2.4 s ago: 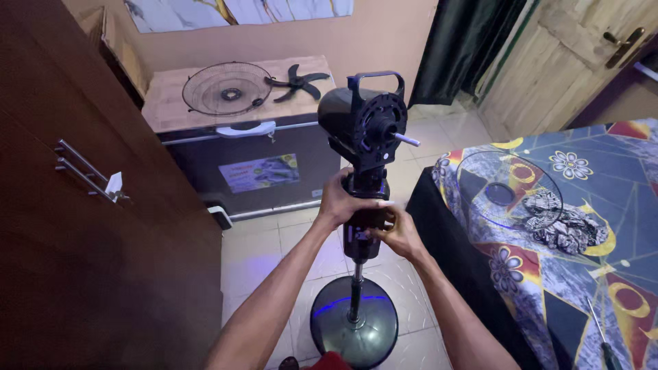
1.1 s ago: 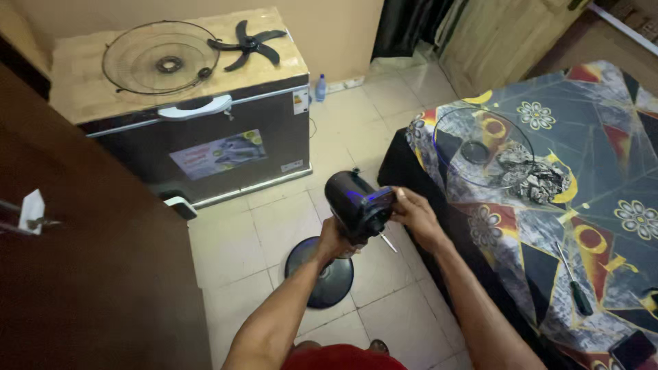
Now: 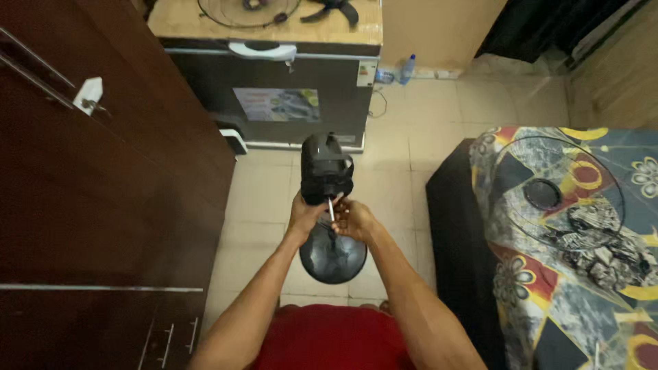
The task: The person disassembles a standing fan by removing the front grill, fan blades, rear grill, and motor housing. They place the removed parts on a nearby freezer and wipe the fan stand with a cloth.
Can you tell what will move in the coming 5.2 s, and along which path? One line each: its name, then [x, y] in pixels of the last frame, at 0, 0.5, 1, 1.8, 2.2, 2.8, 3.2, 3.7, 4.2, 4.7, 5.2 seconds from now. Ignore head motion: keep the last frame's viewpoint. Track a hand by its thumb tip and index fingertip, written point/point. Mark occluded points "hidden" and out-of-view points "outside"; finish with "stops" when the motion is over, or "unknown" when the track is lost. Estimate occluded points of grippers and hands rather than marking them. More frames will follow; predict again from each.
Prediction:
left hand: [333, 203]/[325, 189] [327, 207]/[328, 190] [343, 214]/[331, 201] [343, 212]/[332, 206] [340, 210]/[332, 199] [335, 203]/[326, 196] [334, 203]/[328, 193] [330, 210]/[325, 194] [354, 138]/[329, 145] [351, 155]/[332, 169] [322, 165]/[330, 168]
right hand: [344, 202]/[337, 211] [347, 206]/[342, 211] [344, 203]/[336, 212] [345, 207]/[337, 214] [343, 207]/[344, 207] [345, 203]/[344, 207] [344, 204]/[341, 200] [348, 200]/[342, 205] [357, 201]/[348, 208] [348, 203]/[345, 203] [344, 206]/[333, 213]

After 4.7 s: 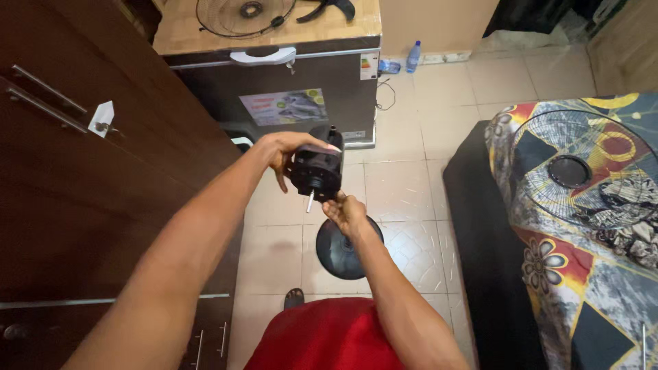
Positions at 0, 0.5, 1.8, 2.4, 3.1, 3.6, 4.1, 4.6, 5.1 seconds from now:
black standing fan without grills or blades: [319, 171] [303, 178] [321, 171] [340, 154] [355, 142] [349, 139] [300, 148] [274, 142] [280, 134]
left hand: [330, 146]/[317, 162] [302, 157]/[313, 161] [317, 153]/[327, 163] [336, 137]/[343, 144] [352, 120]/[360, 128] [345, 118]/[354, 125] [259, 109]/[278, 129] [285, 162]/[232, 135] [283, 153]/[245, 130]
right hand: [339, 196]/[336, 195] [334, 199]/[324, 206] [351, 189]/[352, 189] [355, 183]/[362, 182] [380, 171]/[376, 172] [370, 172]/[366, 174] [323, 182]/[316, 182] [305, 180]/[301, 180] [308, 173]/[310, 171]

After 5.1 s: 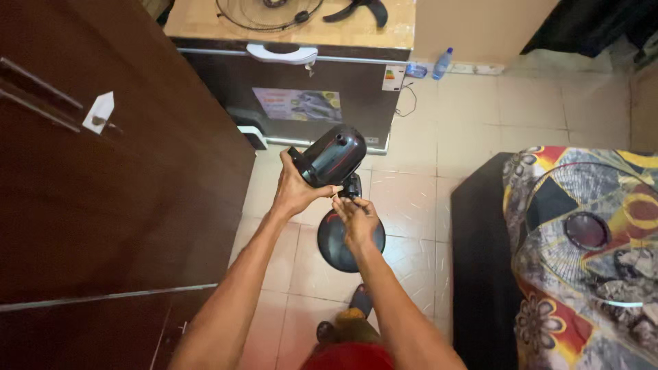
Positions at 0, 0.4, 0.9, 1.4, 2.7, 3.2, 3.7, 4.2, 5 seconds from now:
black standing fan without grills or blades: [333, 159] [347, 160] [393, 156] [408, 152] [409, 148] [384, 158] [370, 155] [352, 178] [337, 204]
left hand: [339, 191]/[299, 155] [348, 190]/[312, 143] [399, 186]/[363, 143] [414, 181]/[384, 135] [409, 177]/[382, 128] [381, 187]/[355, 136] [374, 187]/[338, 138] [361, 223]/[322, 170] [338, 249]/[303, 196]
right hand: [352, 202]/[354, 200] [360, 200]/[356, 199] [404, 197]/[393, 193] [409, 193]/[404, 192] [404, 193]/[404, 189] [384, 201]/[376, 200] [371, 201]/[363, 199] [343, 217]/[336, 214] [342, 239]/[331, 236]

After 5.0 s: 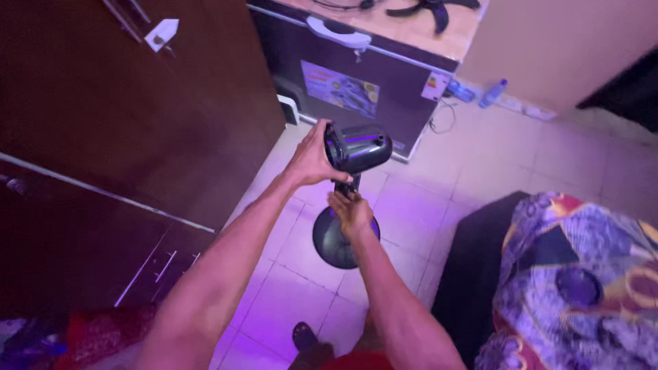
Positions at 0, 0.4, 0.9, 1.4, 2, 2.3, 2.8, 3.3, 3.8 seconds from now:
black standing fan without grills or blades: [360, 150] [365, 148] [403, 141] [466, 125] [462, 140] [458, 155] [430, 206] [374, 327] outside
left hand: [350, 178]/[332, 120] [342, 173]/[337, 116] [375, 147]/[389, 95] [437, 120]/[464, 78] [431, 117]/[469, 86] [423, 130]/[463, 104] [396, 168]/[447, 154] [354, 266]/[413, 298] [317, 342]/outside
right hand: [355, 193]/[345, 188] [354, 189]/[350, 187] [383, 180]/[381, 175] [420, 162]/[423, 159] [416, 184]/[411, 177] [411, 190]/[414, 191] [384, 224]/[388, 224] [340, 299]/[346, 301] [299, 351]/[314, 356]

